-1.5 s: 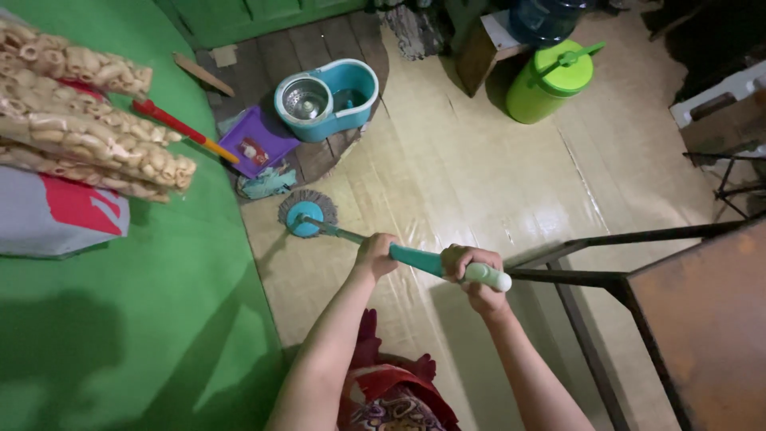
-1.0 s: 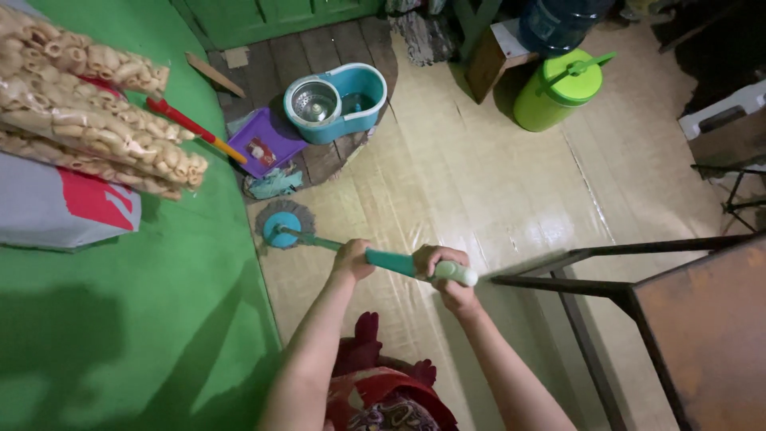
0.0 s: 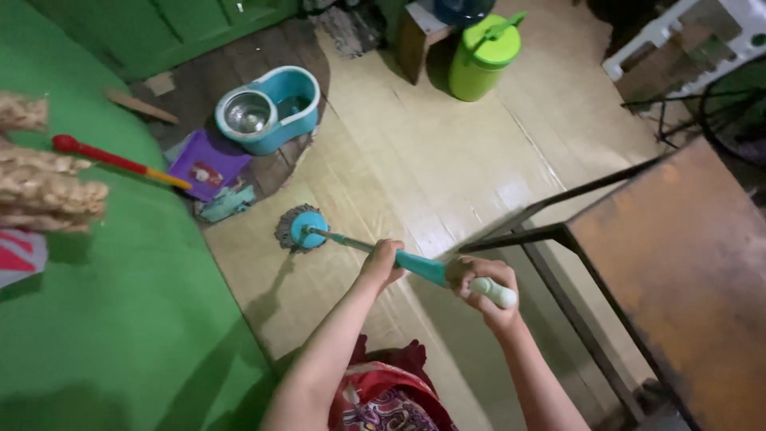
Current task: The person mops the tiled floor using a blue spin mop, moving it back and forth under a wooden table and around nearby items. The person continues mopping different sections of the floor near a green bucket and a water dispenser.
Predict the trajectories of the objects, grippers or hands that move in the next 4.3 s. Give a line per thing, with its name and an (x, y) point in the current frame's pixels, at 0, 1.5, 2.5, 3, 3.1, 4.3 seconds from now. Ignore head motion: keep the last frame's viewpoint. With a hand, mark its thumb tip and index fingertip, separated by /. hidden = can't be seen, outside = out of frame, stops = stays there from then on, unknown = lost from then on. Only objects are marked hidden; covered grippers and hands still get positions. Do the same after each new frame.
blue spin mop: (373, 250) (314, 287) (423, 255) (420, 259) (415, 260) (337, 307)
left hand: (405, 251)/(401, 252) (346, 281)/(350, 279) (448, 272)/(448, 261) (446, 269)/(442, 262) (441, 268)/(435, 262) (364, 297)/(364, 293)
right hand: (455, 293)/(460, 296) (391, 291)/(389, 285) (530, 296)/(534, 299) (539, 289)/(532, 286) (531, 288)/(523, 284) (424, 314)/(416, 304)

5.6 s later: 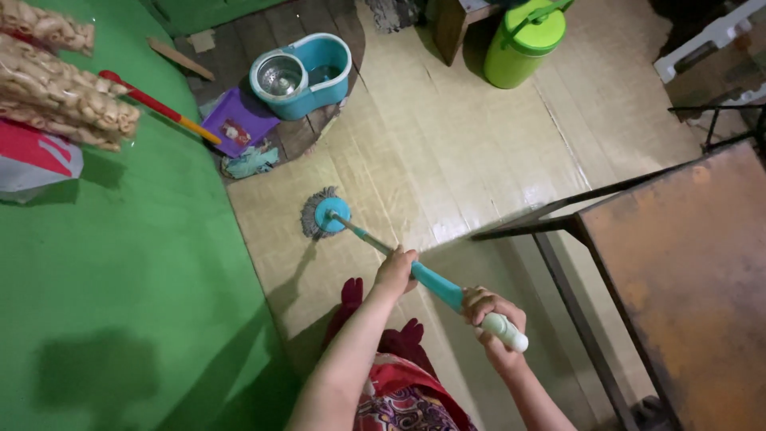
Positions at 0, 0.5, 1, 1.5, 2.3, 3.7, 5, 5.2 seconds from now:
blue spin mop: (389, 251) (384, 245) (384, 257) (378, 274) (349, 235) (428, 271) (477, 268) (481, 258)
left hand: (411, 280)/(415, 266) (398, 274)/(406, 263) (388, 256)/(400, 263) (388, 287)/(390, 285) (365, 257)/(363, 254) (426, 286)/(426, 287) (463, 285)/(464, 285) (464, 281)/(465, 281)
right hand: (476, 331)/(474, 327) (457, 330)/(458, 323) (445, 344)/(444, 325) (443, 416)/(429, 403) (371, 354)/(367, 348) (463, 417)/(462, 399) (508, 403)/(512, 385) (521, 390)/(525, 377)

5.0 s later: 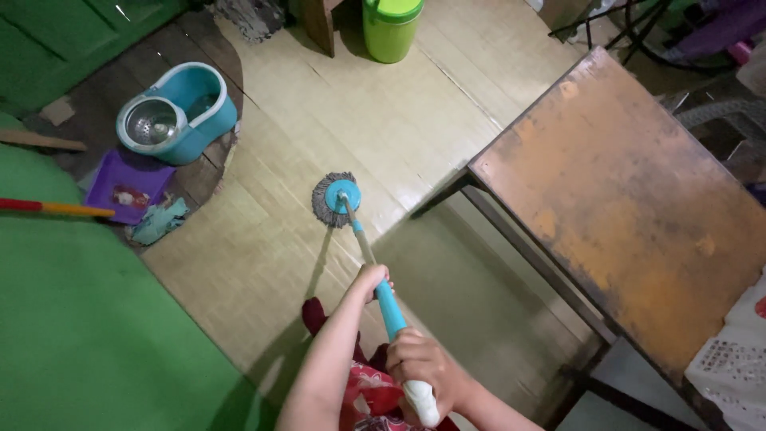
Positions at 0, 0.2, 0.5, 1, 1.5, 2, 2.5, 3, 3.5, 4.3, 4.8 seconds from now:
blue spin mop: (370, 263) (371, 252) (375, 253) (376, 313) (367, 321) (341, 268) (316, 212) (300, 182) (284, 163) (292, 107) (268, 34)
left hand: (384, 277)/(386, 276) (385, 272)/(387, 272) (386, 268)/(388, 270) (385, 310)/(386, 308) (382, 322)/(384, 324) (363, 282)/(367, 283) (339, 239)/(339, 237) (326, 210)/(332, 217) (313, 197)/(318, 199) (318, 152)/(320, 152) (296, 89)/(301, 91)
right hand: (396, 410)/(399, 388) (401, 394)/(403, 377) (410, 404)/(406, 380) outside outside (371, 416)/(377, 398) (328, 327)/(334, 321) (282, 271)/(291, 265) (256, 243)/(263, 237) (274, 138)/(282, 143) (264, 54)/(260, 44)

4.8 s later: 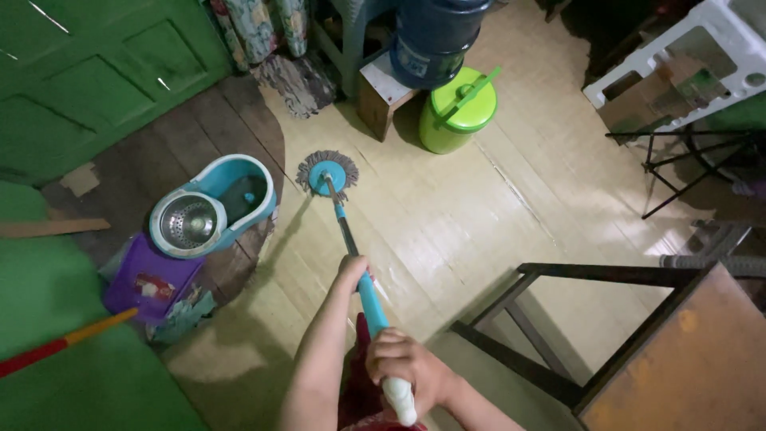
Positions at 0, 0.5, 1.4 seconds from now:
blue spin mop: (356, 257) (351, 285) (385, 416)
left hand: (364, 268)/(369, 270) (363, 289)/(367, 295) (395, 394)/(396, 398)
right hand: (384, 411)/(379, 387) outside outside

